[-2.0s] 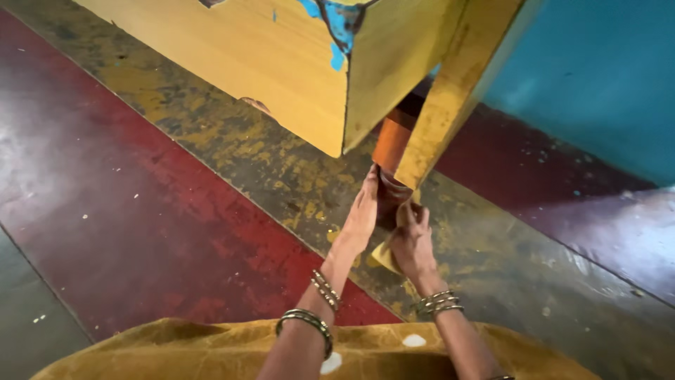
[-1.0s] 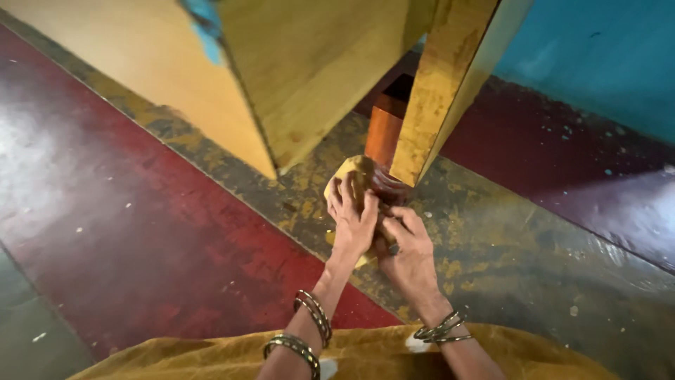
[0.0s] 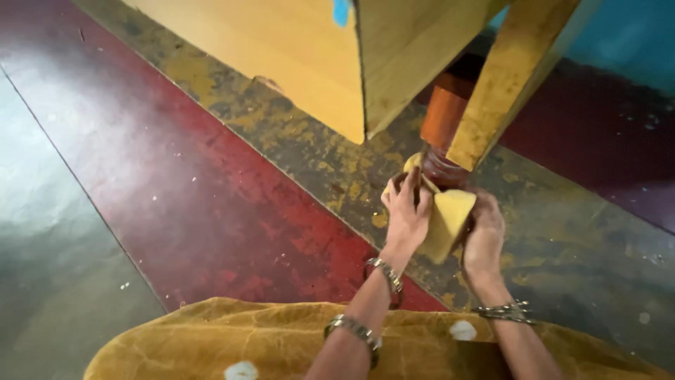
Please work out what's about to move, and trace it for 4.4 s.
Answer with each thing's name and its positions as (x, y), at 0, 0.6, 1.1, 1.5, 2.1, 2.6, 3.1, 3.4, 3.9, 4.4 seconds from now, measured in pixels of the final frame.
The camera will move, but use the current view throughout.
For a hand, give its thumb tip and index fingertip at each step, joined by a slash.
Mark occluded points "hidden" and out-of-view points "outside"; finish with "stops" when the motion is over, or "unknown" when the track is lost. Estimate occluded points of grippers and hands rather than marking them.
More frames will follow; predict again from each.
yellow sponge cloth: (440, 211) (416, 202) (444, 219) (487, 263) (459, 218) (403, 201) (401, 201) (404, 198) (403, 191) (429, 213)
left hand: (425, 193)/(417, 170) (406, 168)/(409, 164) (422, 199)/(415, 185) (464, 233)/(461, 215) (420, 187)/(419, 166) (385, 196)/(366, 176) (394, 203)/(361, 176) (412, 199)/(380, 169) (398, 199)/(376, 159) (427, 225)/(406, 193)
right hand: (481, 200)/(465, 191) (441, 204)/(458, 181) (483, 208)/(479, 200) (514, 247)/(482, 237) (461, 192)/(472, 196) (393, 242)/(385, 204) (428, 251)/(415, 216) (442, 242)/(432, 219) (431, 237)/(417, 215) (470, 237)/(454, 216)

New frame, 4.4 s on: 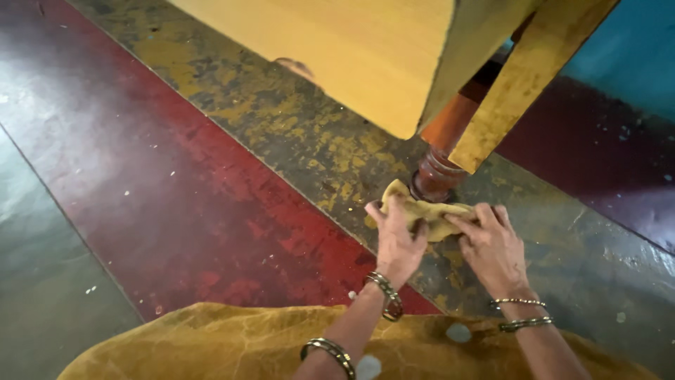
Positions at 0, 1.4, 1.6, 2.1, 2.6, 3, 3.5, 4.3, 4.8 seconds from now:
yellow sponge cloth: (422, 214) (468, 208) (483, 205) (460, 227) (461, 213) (431, 234) (379, 200) (400, 216) (395, 204)
left hand: (420, 226)/(399, 194) (410, 211)/(374, 178) (414, 199)/(397, 163) (403, 209)/(401, 169) (403, 216)/(401, 177) (423, 212)/(392, 188) (364, 176)/(325, 169) (394, 198)/(393, 197) (396, 177)/(402, 174)
right hand: (462, 238)/(447, 218) (476, 236)/(480, 200) (478, 221)/(472, 204) (439, 234)/(446, 205) (444, 210)/(446, 205) (404, 240)/(402, 221) (389, 243)/(390, 203) (410, 247)/(413, 230) (423, 223)/(420, 208)

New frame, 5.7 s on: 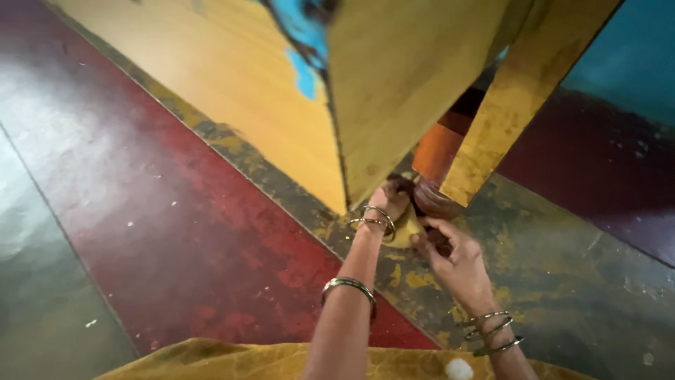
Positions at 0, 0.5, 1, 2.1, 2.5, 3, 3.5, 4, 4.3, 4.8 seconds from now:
yellow sponge cloth: (404, 220) (404, 232) (420, 221) (464, 233) (445, 256) (503, 226) (439, 249) (453, 219) (437, 236) (438, 239)
left hand: (402, 194)/(409, 188) (392, 208)/(392, 201) (407, 194)/(402, 176) (433, 209)/(423, 161) (413, 200)/(420, 166) (428, 206)/(430, 187) (427, 193)/(408, 160) (420, 191)/(404, 165) (421, 190)/(410, 163) (423, 187)/(414, 166)
right hand: (417, 240)/(423, 222) (424, 259)/(423, 239) (457, 247)/(441, 223) (470, 221)/(465, 213) (429, 249)/(427, 204) (467, 227)/(454, 213) (426, 233)/(446, 192) (471, 204)/(474, 174) (462, 217)/(469, 195) (467, 218)/(472, 202)

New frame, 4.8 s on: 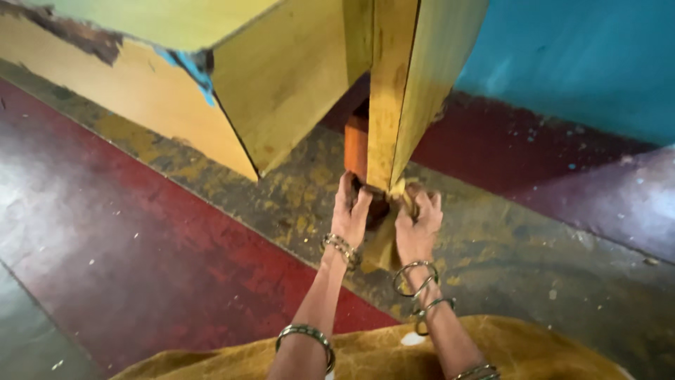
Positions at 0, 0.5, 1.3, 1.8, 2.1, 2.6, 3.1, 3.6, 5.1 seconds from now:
yellow sponge cloth: (387, 232) (402, 219) (407, 222) (417, 204) (400, 215) (403, 211) (384, 216) (425, 220) (384, 246)
left hand: (367, 189)/(358, 172) (371, 186)/(365, 167) (375, 185)/(365, 164) (372, 194)/(361, 174) (370, 191)/(363, 171) (368, 191)/(361, 171) (366, 187)/(362, 170) (370, 185)/(355, 166) (391, 197)/(374, 199)
right hand: (408, 210)/(410, 196) (416, 189)/(416, 185) (419, 198)/(418, 184) (409, 160)/(401, 153) (407, 179)/(403, 171) (413, 172)/(404, 161) (404, 182)/(404, 173) (429, 198)/(422, 188) (387, 248)/(381, 210)

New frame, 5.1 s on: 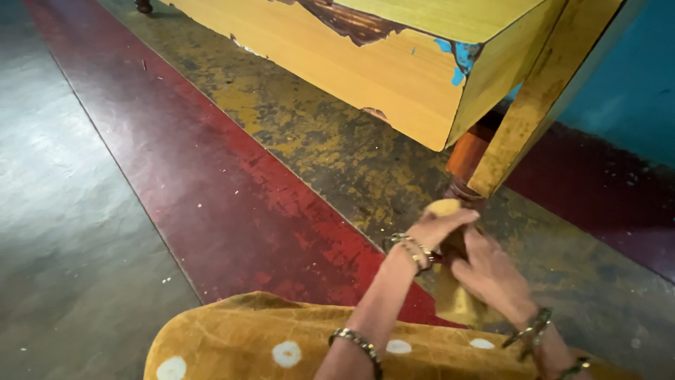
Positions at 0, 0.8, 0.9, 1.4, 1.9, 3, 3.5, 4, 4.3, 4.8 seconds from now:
yellow sponge cloth: (454, 259) (440, 208) (441, 205) (443, 207) (452, 217) (448, 215) (460, 219) (445, 216) (459, 231) (533, 230)
left hand: (472, 213)/(448, 212) (429, 192)/(390, 188) (440, 187)/(405, 183) (437, 196)/(409, 182) (438, 202)/(416, 186) (436, 196)/(432, 188) (448, 197)/(444, 183) (432, 194)/(431, 198) (452, 211)/(445, 197) (432, 173)/(429, 180)
right hand: (458, 261)/(457, 223) (454, 248)/(447, 222) (458, 247)/(452, 221) (456, 250)/(454, 238) (464, 248)/(457, 224) (464, 238)/(459, 212) (482, 252)/(473, 223) (458, 240)/(452, 215) (474, 269)/(477, 232) (536, 214)/(553, 193)

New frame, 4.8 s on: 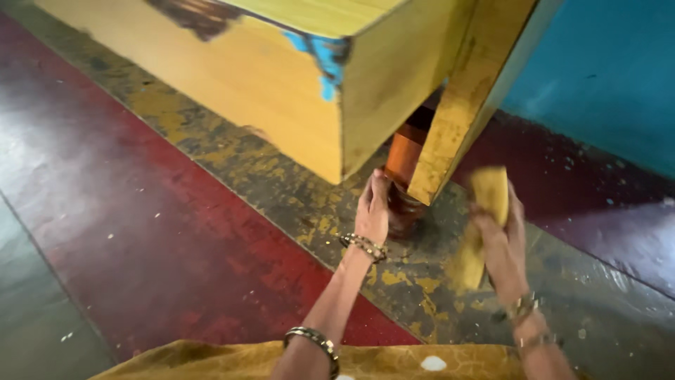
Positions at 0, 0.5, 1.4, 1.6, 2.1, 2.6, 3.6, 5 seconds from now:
yellow sponge cloth: (480, 224) (436, 235) (396, 228) (387, 210) (395, 204) (395, 193) (418, 198) (394, 199)
left hand: (376, 173)/(377, 178) (375, 187)/(385, 178) (373, 197)/(371, 186) (373, 199)/(363, 192) (394, 213)/(366, 180) (389, 202)/(381, 176) (413, 218)/(394, 182) (399, 219)/(400, 197)
right hand: (481, 209)/(496, 184) (442, 197)/(438, 192) (409, 270)/(401, 231) (414, 248)/(399, 222) (410, 247)/(407, 223) (406, 238)/(397, 209) (430, 235)/(425, 217) (406, 242)/(394, 217)

